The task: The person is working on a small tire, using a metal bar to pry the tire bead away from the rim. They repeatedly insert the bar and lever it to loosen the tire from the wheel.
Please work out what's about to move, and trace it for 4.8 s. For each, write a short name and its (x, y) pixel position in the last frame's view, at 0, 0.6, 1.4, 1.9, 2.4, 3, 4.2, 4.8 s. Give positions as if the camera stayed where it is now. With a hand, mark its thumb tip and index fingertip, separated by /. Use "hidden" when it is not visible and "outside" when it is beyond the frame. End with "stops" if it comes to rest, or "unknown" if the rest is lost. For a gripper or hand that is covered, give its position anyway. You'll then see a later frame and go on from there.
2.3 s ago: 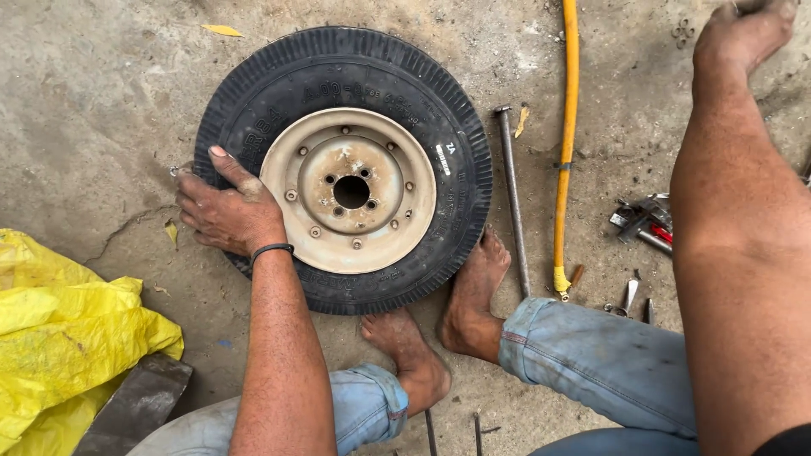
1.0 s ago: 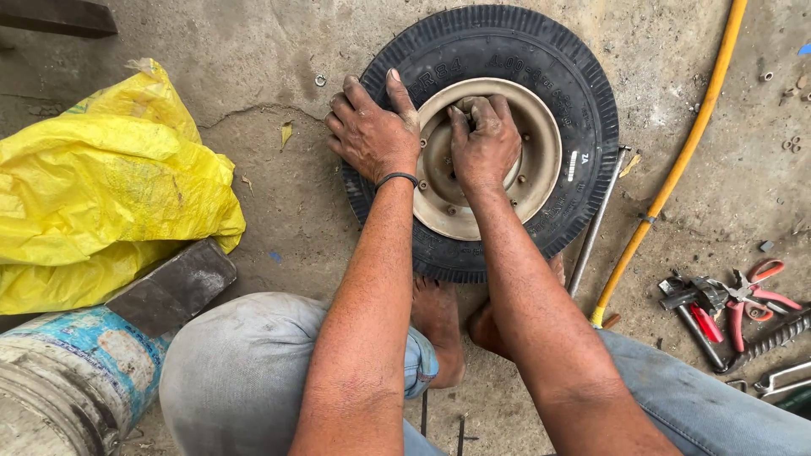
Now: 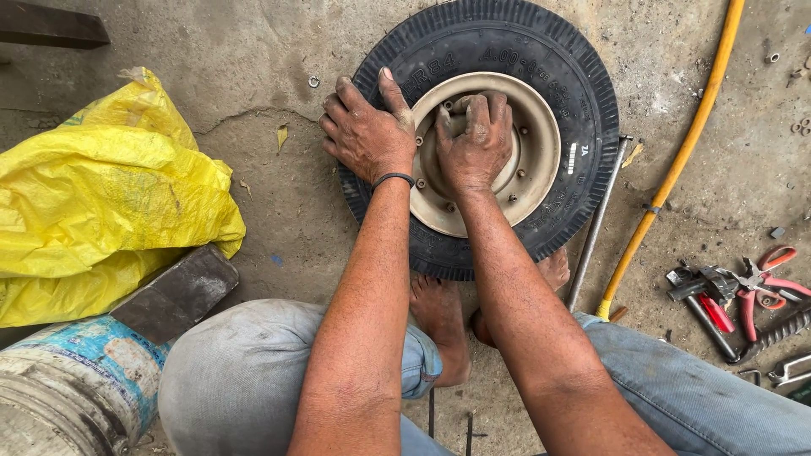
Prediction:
small black tire on beige rim: (482, 147) (477, 145) (475, 146) (454, 152) (450, 153) (462, 153) (470, 109) (476, 115)
small metal nut: hidden hidden hidden hidden hidden hidden (552, 53) (414, 106)
left hand: (385, 77)/(339, 78) (382, 76)/(337, 79) (379, 77)/(333, 79) (370, 74)/(324, 86) (365, 78)/(318, 90) (371, 79)/(324, 84) (409, 119)/(324, 128) (374, 72)/(329, 52)

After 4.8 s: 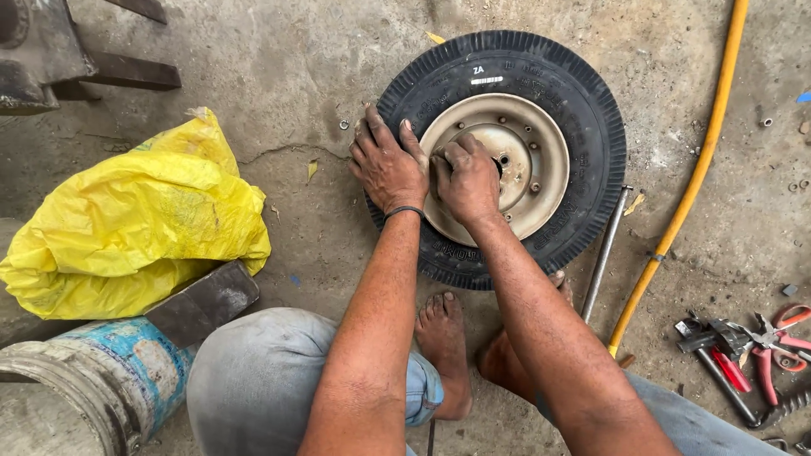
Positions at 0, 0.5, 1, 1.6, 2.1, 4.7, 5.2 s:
small black tire on beige rim: (494, 165) (494, 164) (492, 163) (491, 163) (493, 163) (474, 170) (484, 175)
small metal nut: (438, 155) (438, 153) (433, 158) (436, 153) (435, 156) (421, 165) hidden
left hand: (405, 124)/(368, 106) (405, 125)/(368, 105) (406, 124)/(367, 106) (403, 123)/(365, 104) (404, 125)/(366, 105) (390, 128)/(352, 112) (426, 145)/(361, 121)
right hand: (437, 160)/(444, 151) (444, 158)/(443, 151) (459, 157)/(462, 146) (438, 159)/(444, 152) (433, 174)/(443, 148) unknown

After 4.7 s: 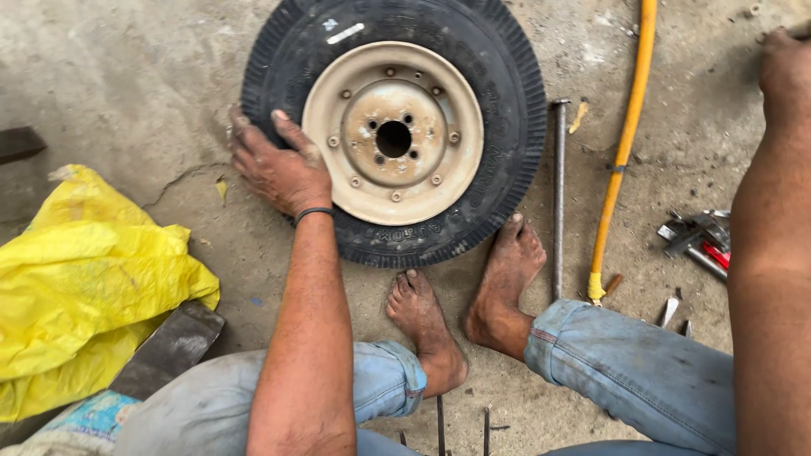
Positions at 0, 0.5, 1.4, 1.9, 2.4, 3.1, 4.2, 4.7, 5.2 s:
small black tire on beige rim: (394, 128) (402, 132) (414, 151) (413, 149) (415, 148) (417, 147) (416, 148) (417, 147) (408, 149)
small metal nut: hidden (569, 70) (385, 119) (363, 130) (360, 134) (359, 135) (360, 135) (359, 134) (353, 135)
left hand: (279, 114)/(231, 109) (324, 120)/(241, 117) (315, 134)/(263, 129) (314, 136)/(263, 128) (314, 137)/(264, 129) (315, 138)/(262, 129) (313, 137)/(263, 129) (312, 138)/(261, 129) (306, 136)/(257, 132)

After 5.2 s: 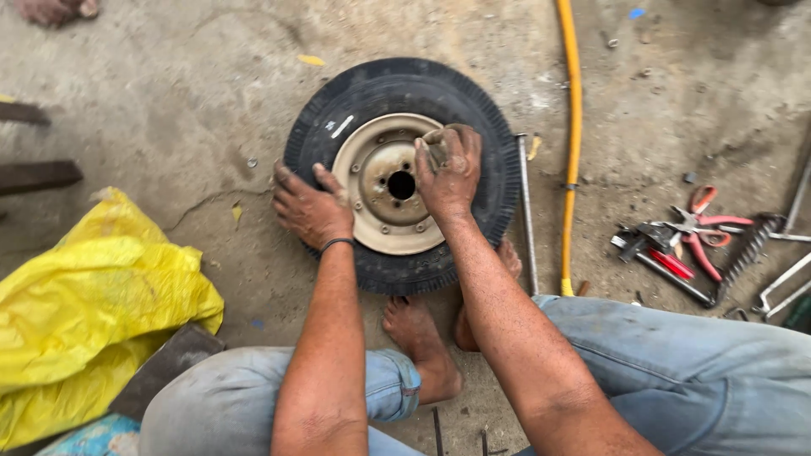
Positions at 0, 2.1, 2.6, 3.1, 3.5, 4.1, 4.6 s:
small metal nut: hidden hidden hidden hidden (369, 169) (386, 167) (365, 169)
left hand: (317, 167)/(275, 164) (305, 183)/(269, 199) (307, 182)/(271, 198) (321, 174)/(281, 188) (323, 169)/(282, 184) stops

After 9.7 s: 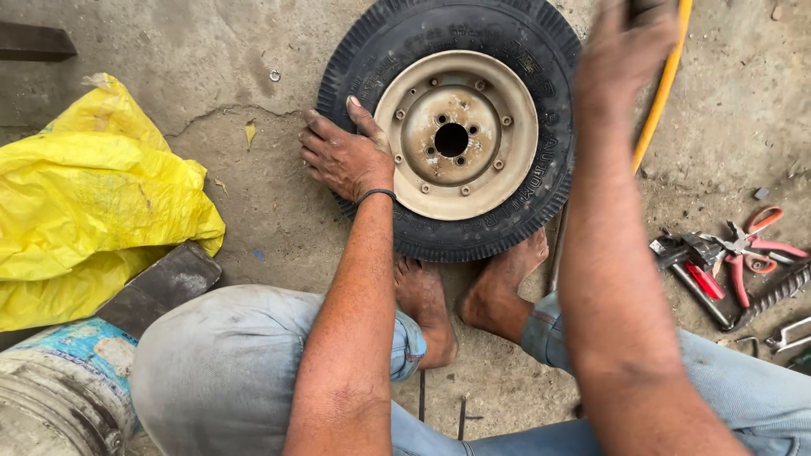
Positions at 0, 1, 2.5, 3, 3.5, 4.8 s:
small black tire on beige rim: (454, 130) (460, 127) (460, 128) (461, 127) (461, 128) (436, 131)
small metal nut: hidden (460, 85) (438, 82) (439, 82) (438, 83) (418, 90)

